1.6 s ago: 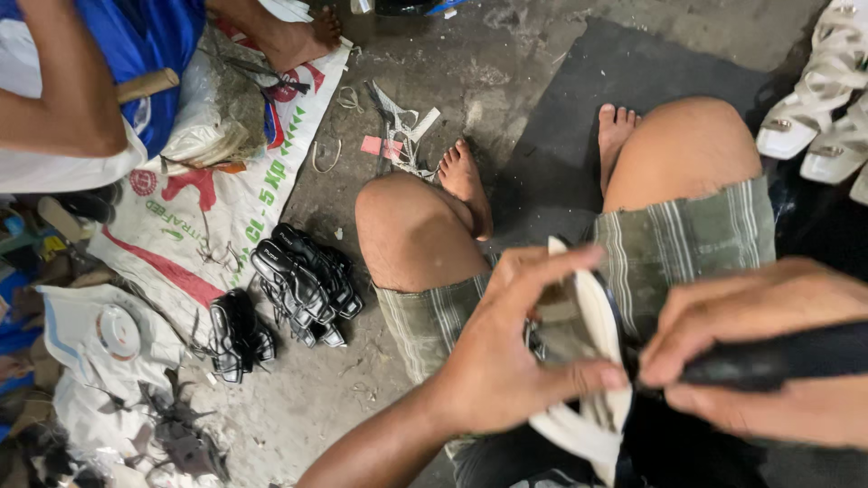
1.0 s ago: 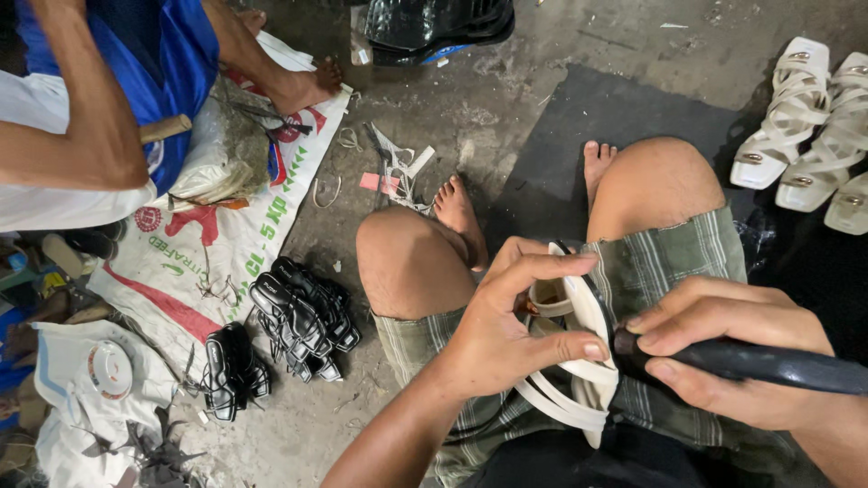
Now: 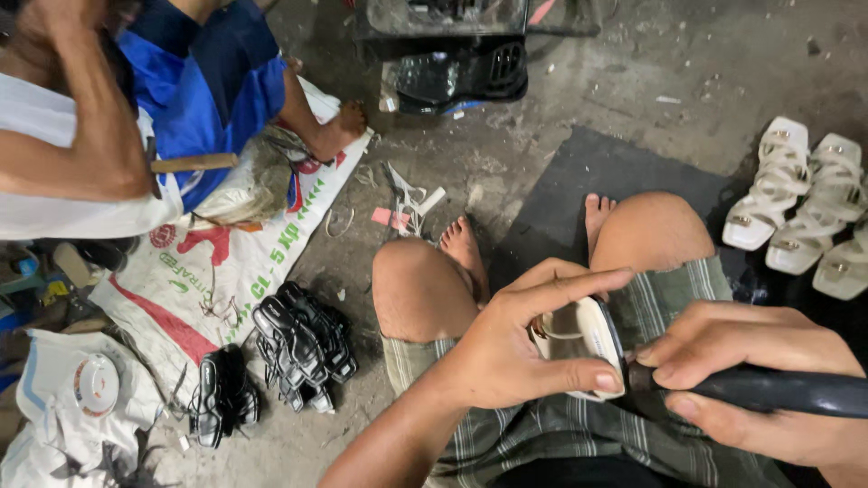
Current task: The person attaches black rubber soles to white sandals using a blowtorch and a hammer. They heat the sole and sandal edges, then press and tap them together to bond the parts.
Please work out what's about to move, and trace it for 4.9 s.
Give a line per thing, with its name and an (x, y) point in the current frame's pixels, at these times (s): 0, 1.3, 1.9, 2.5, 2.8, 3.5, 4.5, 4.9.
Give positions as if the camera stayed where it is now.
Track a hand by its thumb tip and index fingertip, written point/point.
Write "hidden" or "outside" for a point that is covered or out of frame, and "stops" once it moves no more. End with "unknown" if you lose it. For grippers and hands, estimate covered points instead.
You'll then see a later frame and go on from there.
white strappy sandal with black sole: (586, 346) (557, 363) (584, 370) (571, 357) (572, 361) (576, 357) (583, 350) (586, 356)
black-handled hammer: (753, 388) (695, 445) (693, 414) (712, 452) (709, 447) (716, 457) (715, 440) (707, 427)
left hand: (615, 387)/(620, 285) (590, 452)/(596, 428) (627, 425)/(599, 337) (586, 416)/(571, 317) (592, 437)/(569, 318) (595, 466)/(578, 315) (598, 435)/(582, 326) (592, 415)/(563, 268)
right hand: (670, 403)/(664, 374) (644, 473)/(636, 452) (630, 429)/(622, 391) (651, 473)/(643, 446) (649, 473)/(644, 455) (659, 484)/(653, 464) (661, 467)/(651, 449) (653, 464)/(643, 444)

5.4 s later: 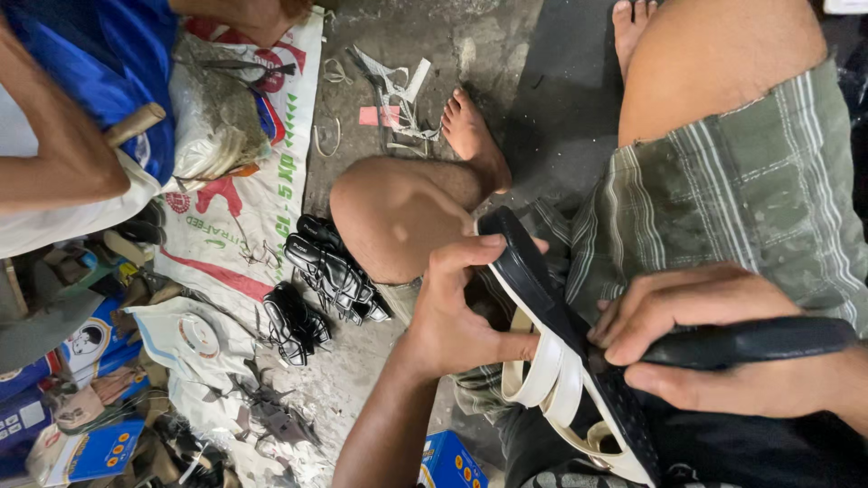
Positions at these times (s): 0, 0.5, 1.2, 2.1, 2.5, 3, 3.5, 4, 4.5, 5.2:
white strappy sandal with black sole: (563, 352) hidden hidden hidden (737, 199) hidden (797, 291) (671, 383) hidden hidden
black-handled hammer: (726, 344) (733, 337) (741, 283) (724, 335) stops
left hand: (554, 350)/(498, 247) (562, 352)/(514, 245) (559, 324)/(535, 227) (576, 290)/(549, 191) (587, 216)/(523, 98) (609, 219)/(619, 176) (583, 192)/(597, 141) (611, 181)/(614, 149) (583, 146)/(590, 123) (637, 204)/(635, 152)
right hand: (637, 386)/(623, 361) (645, 390)/(632, 367) (652, 337)/(634, 316) (741, 356)/(688, 287) (865, 200)/(847, 165) (744, 193)/(732, 173) (753, 187)/(731, 186) (775, 182)/(739, 150) (719, 185)/(682, 147) (668, 235)/(667, 218)

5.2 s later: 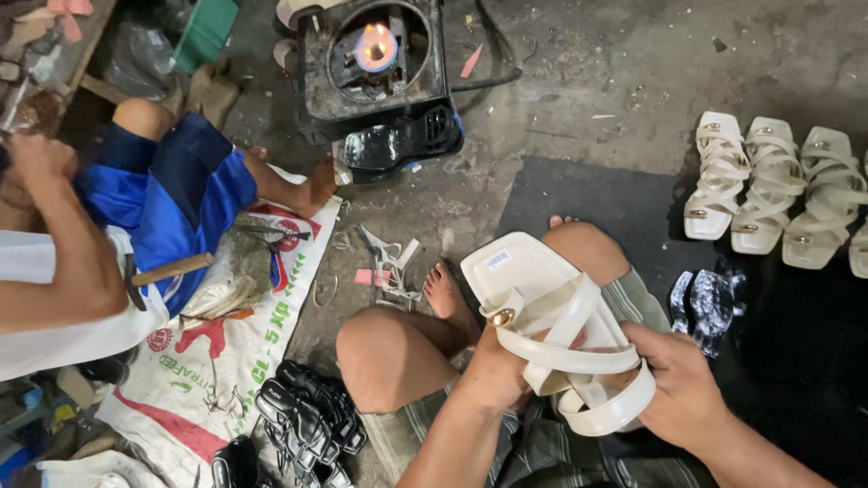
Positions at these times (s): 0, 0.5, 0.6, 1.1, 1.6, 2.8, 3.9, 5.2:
white strappy sandal with black sole: (556, 332) (609, 266) (614, 248) (659, 197) (672, 173) (762, 19) (725, 115) hidden
left hand: (576, 336)/(573, 304) (564, 292)/(567, 245) (567, 260)/(573, 236) (579, 235)/(564, 207) (588, 225)/(580, 211) (612, 208)/(604, 197) (624, 198)/(616, 187) (406, 175)/(391, 125)
right hand: (600, 363)/(600, 354) (597, 383)/(597, 351) (617, 374)/(607, 325) (636, 273)/(630, 270) (617, 324)/(627, 322) (733, 140)/(771, 105) (713, 187)/(754, 154) (437, 161)/(420, 122)

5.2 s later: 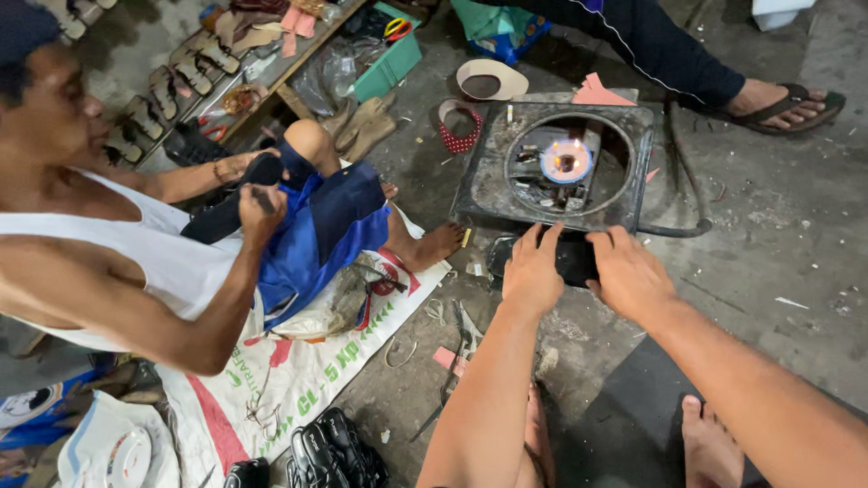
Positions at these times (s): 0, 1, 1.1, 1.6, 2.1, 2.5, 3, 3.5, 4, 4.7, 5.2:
black rubber sole: (567, 260) (561, 264) (570, 259) (515, 231) (582, 297) (584, 216) (587, 159) (608, 219) (569, 172) (569, 187) (578, 333)
left hand: (551, 280)/(557, 224) (566, 274)/(569, 236) (567, 282)/(555, 237) (455, 221)/(481, 207) (576, 307)/(563, 304) (523, 222)/(486, 203) (552, 224)/(525, 193) (580, 264)/(566, 229) (550, 216)/(541, 202) (543, 231)/(521, 218) unknown
right hand: (594, 284)/(594, 238) (584, 295)/(600, 215) (589, 295)/(601, 215) (574, 278)/(573, 230) (619, 316)/(607, 255) (614, 245)/(640, 195) (595, 190)/(636, 159) (638, 240)/(633, 188) (641, 217)/(655, 158) (855, 226)/outside outside

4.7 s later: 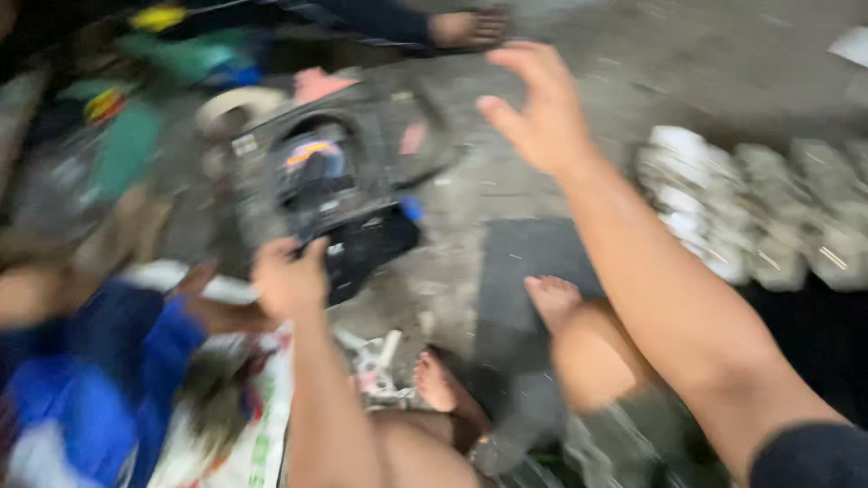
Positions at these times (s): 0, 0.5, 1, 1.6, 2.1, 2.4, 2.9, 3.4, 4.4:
black rubber sole: (312, 197) (410, 305) (492, 396) hidden hidden hidden hidden hidden (691, 339)
white strappy sandal with tan underside: hidden outside outside (492, 341) (330, 258) (240, 180) (211, 191) (316, 152) outside
right hand: (487, 116)/(498, 70) outside outside (658, 400)/(622, 368) (352, 262)/(335, 219) (254, 179)/(236, 149) (224, 186)/(202, 164) (323, 148)/(309, 126) (731, 391)/(733, 363)

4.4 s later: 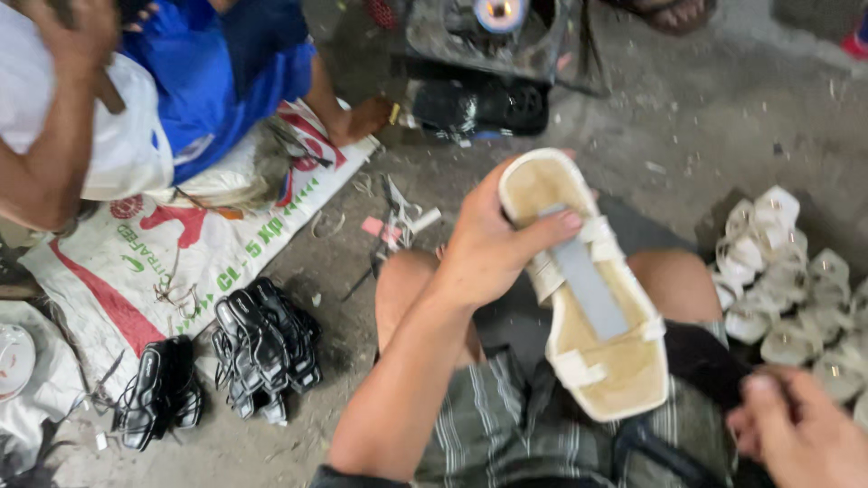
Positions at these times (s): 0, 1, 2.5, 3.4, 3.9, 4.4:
black rubber sole: (705, 369) (635, 450) (614, 458) (646, 415) (624, 421) (636, 428)
white strappy sandal with tan underside: (583, 285) (598, 424) (593, 425) (641, 367) (627, 372) (639, 374)
left hand: (575, 225)/(567, 169) (563, 400)/(604, 347) (631, 434)/(627, 373) outside/(560, 388) (638, 462)/(618, 410) (626, 432)/(615, 411)
right hand: (752, 391)/(758, 380) (673, 436)/(658, 396) (650, 455)/(642, 398) (737, 380)/(728, 347) (681, 389)/(695, 369) (691, 399)/(706, 379)

